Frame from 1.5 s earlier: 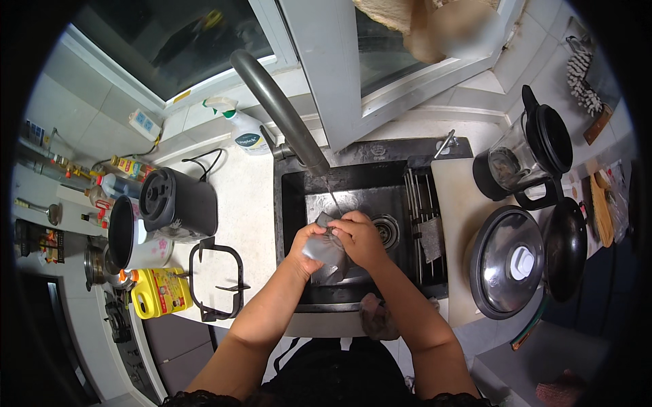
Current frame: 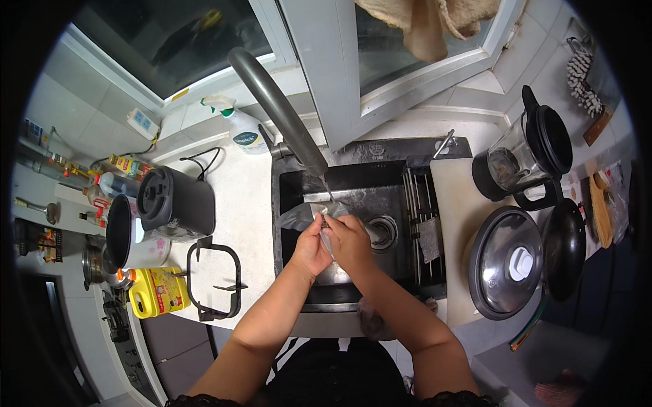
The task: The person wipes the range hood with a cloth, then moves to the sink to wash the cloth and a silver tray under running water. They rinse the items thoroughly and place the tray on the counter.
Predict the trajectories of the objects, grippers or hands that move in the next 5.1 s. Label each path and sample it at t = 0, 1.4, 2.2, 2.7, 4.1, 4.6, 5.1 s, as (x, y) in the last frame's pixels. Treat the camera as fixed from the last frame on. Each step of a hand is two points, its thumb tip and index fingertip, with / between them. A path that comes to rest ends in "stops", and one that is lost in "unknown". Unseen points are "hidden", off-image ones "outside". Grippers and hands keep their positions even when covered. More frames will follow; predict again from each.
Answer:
silver-grey dishcloth: (314, 219) (338, 214) (344, 208) (348, 207) (353, 201) stops
left hand: (321, 213)/(343, 215) (322, 208)/(344, 209) (325, 205)/(348, 208) (324, 205)/(346, 211) (324, 203)/(350, 204) (328, 200)/(356, 203) (326, 202)/(357, 209)
right hand: (336, 224)/(336, 213) (344, 229)/(340, 218) (350, 221)/(346, 212) (344, 214)/(340, 207) (342, 223)/(342, 214) (345, 220)/(345, 211) (343, 218)/(344, 210)

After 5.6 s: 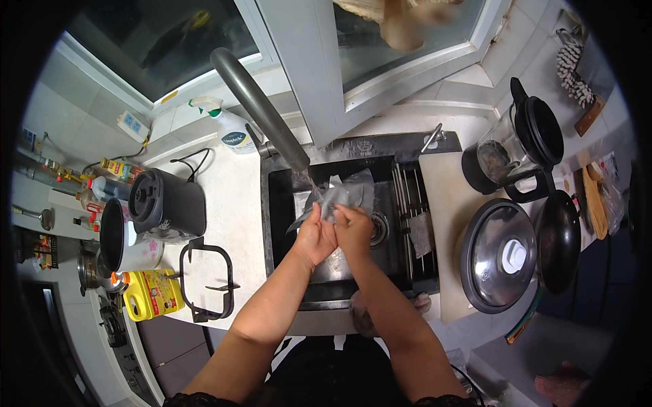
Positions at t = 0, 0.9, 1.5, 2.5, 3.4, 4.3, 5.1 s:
silver-grey dishcloth: (337, 198) (332, 224) (317, 225) (330, 224) (323, 215) (326, 214) (322, 229)
left hand: (315, 202)/(343, 202) (308, 202)/(323, 202) (303, 214)/(326, 211) (315, 206)/(334, 211) (313, 198)/(333, 204) (313, 198)/(335, 206) (290, 200)/(323, 201)
right hand: (341, 213)/(342, 206) (370, 236)/(367, 230) (344, 225)/(343, 219) (334, 218)/(334, 210) (329, 202)/(329, 194) (330, 197)/(330, 192) (338, 198)/(339, 192)

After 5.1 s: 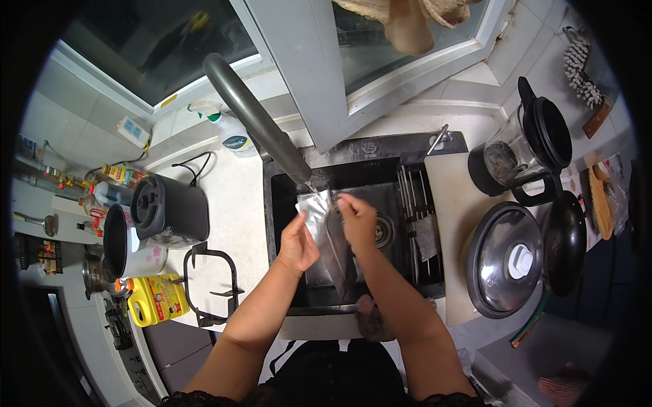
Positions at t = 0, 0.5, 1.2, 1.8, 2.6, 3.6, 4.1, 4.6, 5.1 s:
silver-grey dishcloth: (325, 234) (320, 221) (323, 232) (319, 224) (319, 219) (317, 229) (322, 231) (323, 246) (331, 212)
left hand: (292, 205)/(326, 205) (306, 207)/(328, 213) (303, 208)/(328, 211) (303, 205)/(325, 206) (298, 210)/(323, 210) (295, 218)/(317, 213) (300, 217)/(323, 214) (299, 203)/(328, 220) (321, 211)/(334, 211)
right hand: (341, 202)/(342, 196) (320, 229)/(317, 222) (326, 214)/(324, 210) (326, 229)/(324, 224) (326, 227)/(324, 222) (336, 225)/(336, 221) (352, 218)/(352, 212) (334, 244)/(330, 238) (338, 230)/(335, 224)

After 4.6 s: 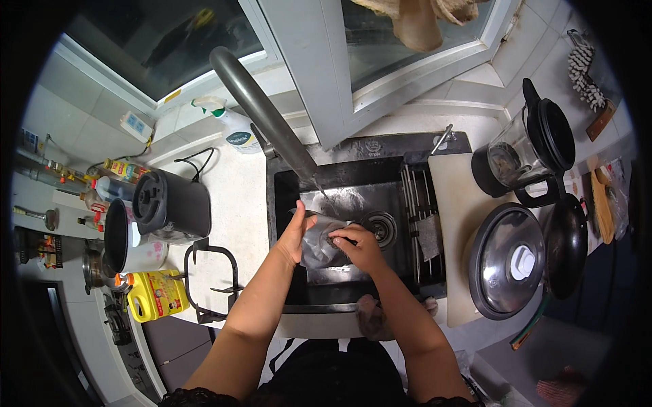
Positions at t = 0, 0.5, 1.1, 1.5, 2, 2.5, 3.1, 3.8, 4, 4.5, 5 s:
silver-grey dishcloth: (325, 244) (333, 210) (330, 218) (331, 222) (319, 212) (317, 210) (320, 212) (323, 229) (330, 232) (323, 234) (320, 218)
left hand: (301, 200)/(330, 218) (323, 209)/(336, 209) (322, 212)/(340, 210) (324, 217)/(339, 213) (314, 206)/(338, 211) (310, 205)/(338, 207) (328, 227)/(330, 207) (336, 246)/(344, 224) (338, 243)/(346, 223) (316, 215)/(335, 217) (304, 207)/(332, 210)
right hand: (336, 242)/(332, 236) (340, 228)/(338, 221) (345, 211)/(344, 205) (347, 205)/(348, 199) (333, 227)/(332, 222) (324, 220)/(324, 213) (327, 214)/(326, 205) (321, 210)/(319, 205) (330, 202)/(329, 196) (335, 211)/(333, 205) (323, 226)/(321, 224)

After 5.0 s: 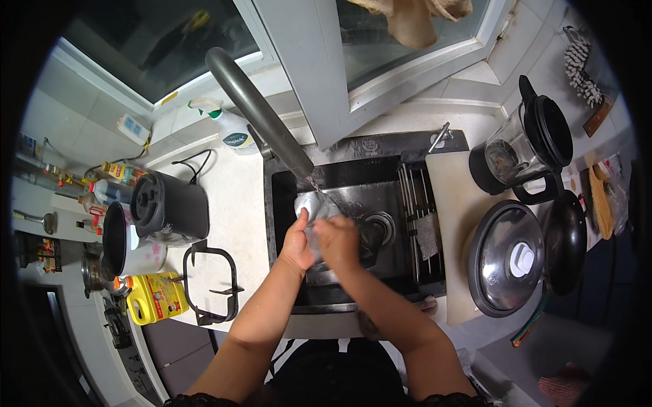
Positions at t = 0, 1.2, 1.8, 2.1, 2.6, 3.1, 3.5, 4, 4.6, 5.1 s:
silver-grey dishcloth: (318, 219) (312, 213) (324, 205) (312, 210) (303, 215) (307, 218) (309, 216) (314, 214) (325, 220) (354, 214)
left hand: (302, 208)/(330, 210) (286, 199)/(313, 196) (316, 183)/(332, 188) (307, 181)/(312, 184) (297, 182)/(301, 188) (294, 180)/(298, 186) (292, 179)/(297, 185) (302, 183)/(308, 189) (331, 203)/(327, 202) (324, 264)/(323, 254)
right hand: (321, 226)/(320, 224) (335, 217)/(336, 210) (401, 206)/(407, 191) (325, 216)/(332, 193) (329, 215)/(329, 209) (338, 218)/(334, 211) (339, 218)/(333, 210) (332, 220)/(332, 208) (326, 211)/(329, 204) (384, 186)/(377, 180)

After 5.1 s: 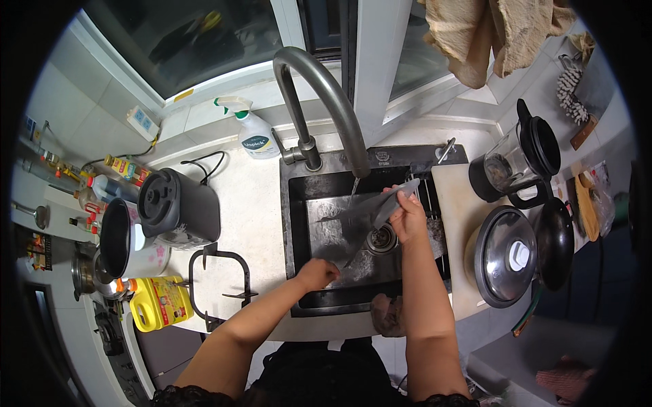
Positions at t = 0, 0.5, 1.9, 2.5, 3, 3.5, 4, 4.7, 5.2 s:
silver-grey dishcloth: (369, 219) (347, 218) (351, 239) (364, 237) (357, 246) (376, 231) (364, 222) (347, 250) (321, 281)
left hand: (337, 267)/(336, 258) (340, 204)/(329, 205) (295, 148)/(283, 145) (342, 218)/(344, 220) (355, 246)/(360, 240) (328, 239)/(323, 229) (351, 239)/(340, 220) (341, 257)/(350, 239) (328, 248)/(334, 238)
right hand: (399, 192)/(392, 188) (375, 190)/(373, 190) (359, 221)/(354, 216) (360, 283)/(345, 278) (370, 245)/(375, 220) (389, 221)/(391, 218) (382, 223)/(383, 214) (363, 241)/(357, 224) (355, 254)/(350, 238)

